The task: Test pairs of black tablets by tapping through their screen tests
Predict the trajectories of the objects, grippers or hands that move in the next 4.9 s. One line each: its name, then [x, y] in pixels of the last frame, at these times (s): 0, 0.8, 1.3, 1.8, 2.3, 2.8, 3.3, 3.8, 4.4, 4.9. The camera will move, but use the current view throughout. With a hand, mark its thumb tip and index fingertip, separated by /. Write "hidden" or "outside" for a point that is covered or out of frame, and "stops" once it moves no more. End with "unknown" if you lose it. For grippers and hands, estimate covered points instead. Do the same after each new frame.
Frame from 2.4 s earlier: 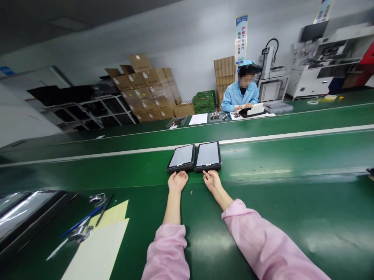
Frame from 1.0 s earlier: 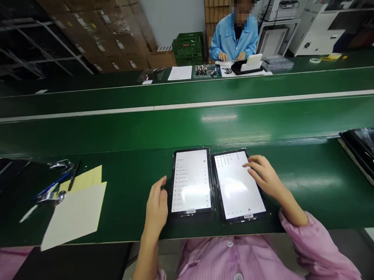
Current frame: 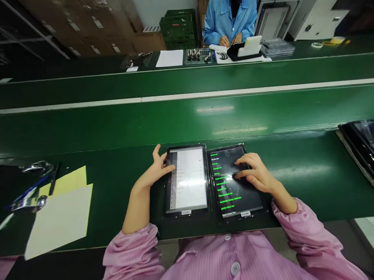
black tablet: [188, 180] [188, 180] [188, 180] [188, 180] [186, 187] [187, 191] stops
left hand: [176, 163]/[159, 144] [172, 172]/[158, 147] [177, 172]/[164, 148] [185, 152]/[182, 138] [183, 182]/[196, 143] [195, 172]/[193, 156] [201, 179]/[201, 159] [194, 180]/[198, 167] [195, 164]/[193, 152] [206, 143]/[201, 155]
right hand: [246, 177]/[236, 179] [255, 163]/[241, 172] [237, 175]/[230, 179] [251, 138]/[240, 139] [244, 144]/[235, 138] [244, 152]/[235, 156] [247, 148]/[236, 143] [243, 150]/[234, 149] [246, 149]/[234, 151] [254, 142]/[239, 142]

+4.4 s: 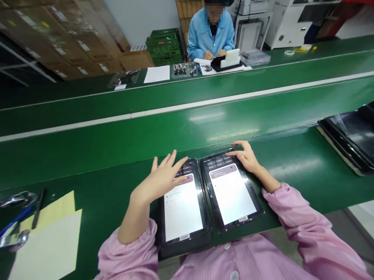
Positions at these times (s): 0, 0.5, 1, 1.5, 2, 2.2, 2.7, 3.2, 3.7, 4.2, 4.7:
black tablet: [182, 204] [182, 206] [180, 207] [179, 190] [179, 193] [179, 194] [182, 205] [182, 204] [182, 203] [181, 209] [181, 208]
left hand: [188, 174]/[186, 162] [197, 152]/[194, 164] [195, 163]/[200, 164] [193, 163]/[196, 160] [193, 164]/[197, 160] [192, 164]/[196, 161] [191, 165]/[198, 151] [188, 177]/[195, 151] [192, 191]/[195, 159] [193, 195]/[196, 167] [198, 181]/[199, 179]
right hand: [236, 153]/[226, 156] [242, 146]/[230, 147] [237, 142]/[231, 151] [242, 145]/[230, 148] [240, 149]/[227, 147] [239, 149]/[225, 148] [225, 156]/[231, 154] [229, 166]/[229, 147] [236, 180]/[241, 155] [244, 173]/[242, 166] [244, 172]/[243, 167]

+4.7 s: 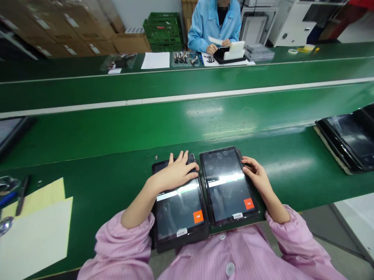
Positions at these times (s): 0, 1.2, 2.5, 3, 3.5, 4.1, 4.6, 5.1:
black tablet: [178, 199] [178, 198] [178, 198] [178, 198] [179, 198] [182, 191] stops
black tablet: [228, 185] [227, 185] [234, 187] stops
left hand: [197, 173]/[197, 171] [198, 217]/[202, 189] [222, 221]/[221, 194] [225, 220]/[225, 194] [175, 240]/[149, 215] [174, 232]/[161, 226] [177, 233]/[162, 226] [168, 212]/[169, 184]
right hand: [242, 167]/[241, 162] [243, 163]/[241, 152] [209, 155]/[215, 153] [208, 152]/[216, 153] [251, 185]/[251, 159] [234, 226]/[232, 214] [237, 220]/[238, 222] [257, 167]/[251, 163]

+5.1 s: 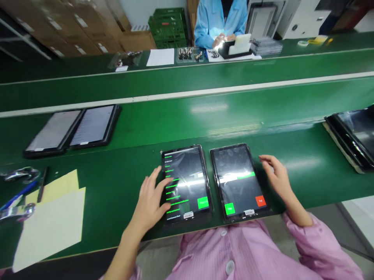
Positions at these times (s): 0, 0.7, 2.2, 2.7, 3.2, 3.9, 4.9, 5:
black tablet: [186, 184] [184, 187] [165, 179] hidden hidden hidden hidden hidden
black tablet: [238, 181] [239, 184] [196, 179] [191, 187] [245, 160] [373, 148] [320, 164] [318, 163]
left hand: [172, 203]/[173, 177] [205, 159]/[201, 151] [165, 192]/[169, 176] [159, 176]/[173, 178] [229, 143]/[233, 148] [350, 138]/[331, 136] [295, 124]/[301, 122] [293, 123]/[301, 125]
right hand: [261, 163]/[255, 159] [250, 156]/[248, 151] [215, 181]/[212, 167] [218, 209]/[210, 189] [276, 200]/[250, 179] [371, 185]/[365, 175] [331, 193]/[342, 180] [328, 192]/[338, 180]

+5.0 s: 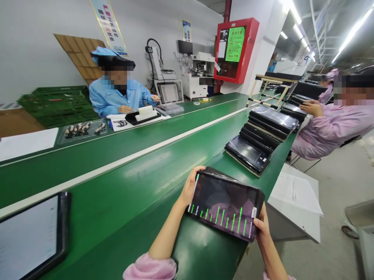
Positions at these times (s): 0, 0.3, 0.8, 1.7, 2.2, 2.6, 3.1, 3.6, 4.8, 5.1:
black tablet: [224, 204] [225, 204] [224, 200] [224, 194] [249, 146] [250, 145] [244, 148] stops
black tablet: [29, 229] [29, 229] [29, 229] [29, 229] [29, 229] [29, 229] [49, 237] hidden outside outside
black tablet: [29, 236] [29, 236] [29, 236] [29, 236] [29, 236] [29, 236] [29, 236] [76, 210] [167, 276] [167, 276]
left hand: [190, 179]/[205, 170] [195, 177]/[206, 173] [186, 193]/[196, 171] [204, 211]/[199, 178] [196, 197]/[192, 181] [152, 219]/[154, 206] outside unknown
right hand: [253, 216]/[254, 195] [253, 216]/[255, 197] [253, 208]/[251, 193] [255, 203]/[250, 199] [270, 154]/[268, 155] [265, 153]/[268, 150] [138, 207]/[139, 207] [143, 193]/[147, 194] outside outside/[191, 270]

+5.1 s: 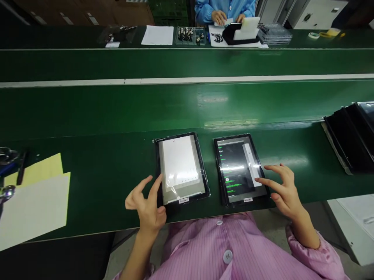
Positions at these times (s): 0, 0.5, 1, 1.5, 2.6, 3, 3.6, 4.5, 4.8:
black tablet: [182, 168] [182, 168] [182, 168] [182, 168] [182, 179] [183, 179] [184, 179] [185, 180] [188, 181]
black tablet: [241, 169] [241, 169] [241, 169] [241, 169] [240, 178] [240, 177] [240, 177] [238, 177] [236, 177]
left hand: [168, 207]/[163, 175] [169, 199]/[160, 183] [163, 198]/[156, 176] [167, 191]/[163, 171] [195, 147]/[196, 142] [196, 146]/[195, 142] [197, 142]/[195, 142] [205, 133]/[199, 142] [206, 138]/[207, 141]
right hand: [271, 193]/[252, 178] [239, 198]/[231, 178] [251, 189]/[248, 170] [236, 187]/[233, 169] [238, 145]/[237, 133] [240, 147]/[237, 133] [241, 146]/[238, 133] [247, 134]/[249, 143] [246, 131]/[247, 142]

